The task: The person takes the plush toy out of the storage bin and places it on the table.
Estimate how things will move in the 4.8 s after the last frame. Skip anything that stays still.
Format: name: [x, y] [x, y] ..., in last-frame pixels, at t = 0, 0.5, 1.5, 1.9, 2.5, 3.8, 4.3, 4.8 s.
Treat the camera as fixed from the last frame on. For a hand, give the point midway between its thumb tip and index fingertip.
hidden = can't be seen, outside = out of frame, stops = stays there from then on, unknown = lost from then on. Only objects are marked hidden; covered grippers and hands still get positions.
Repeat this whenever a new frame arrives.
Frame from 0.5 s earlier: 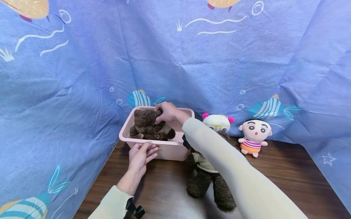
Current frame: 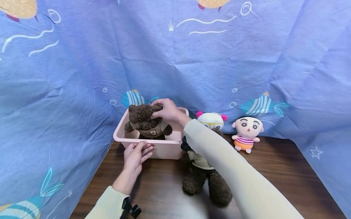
brown teddy bear in beige shirt: [148, 125] [151, 118] [180, 104] [206, 114] [247, 138] [262, 169] [257, 168] [257, 169]
right hand: [150, 111] [157, 99] [197, 75] [229, 82] [277, 111] [284, 148] [275, 150] [277, 151]

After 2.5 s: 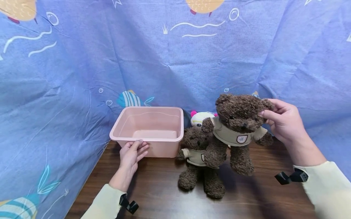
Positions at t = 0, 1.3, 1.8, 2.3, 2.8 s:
brown teddy bear in beige shirt: [237, 133] [252, 163] [248, 163] stops
right hand: [263, 108] [272, 143] [264, 145] [266, 146] [268, 141]

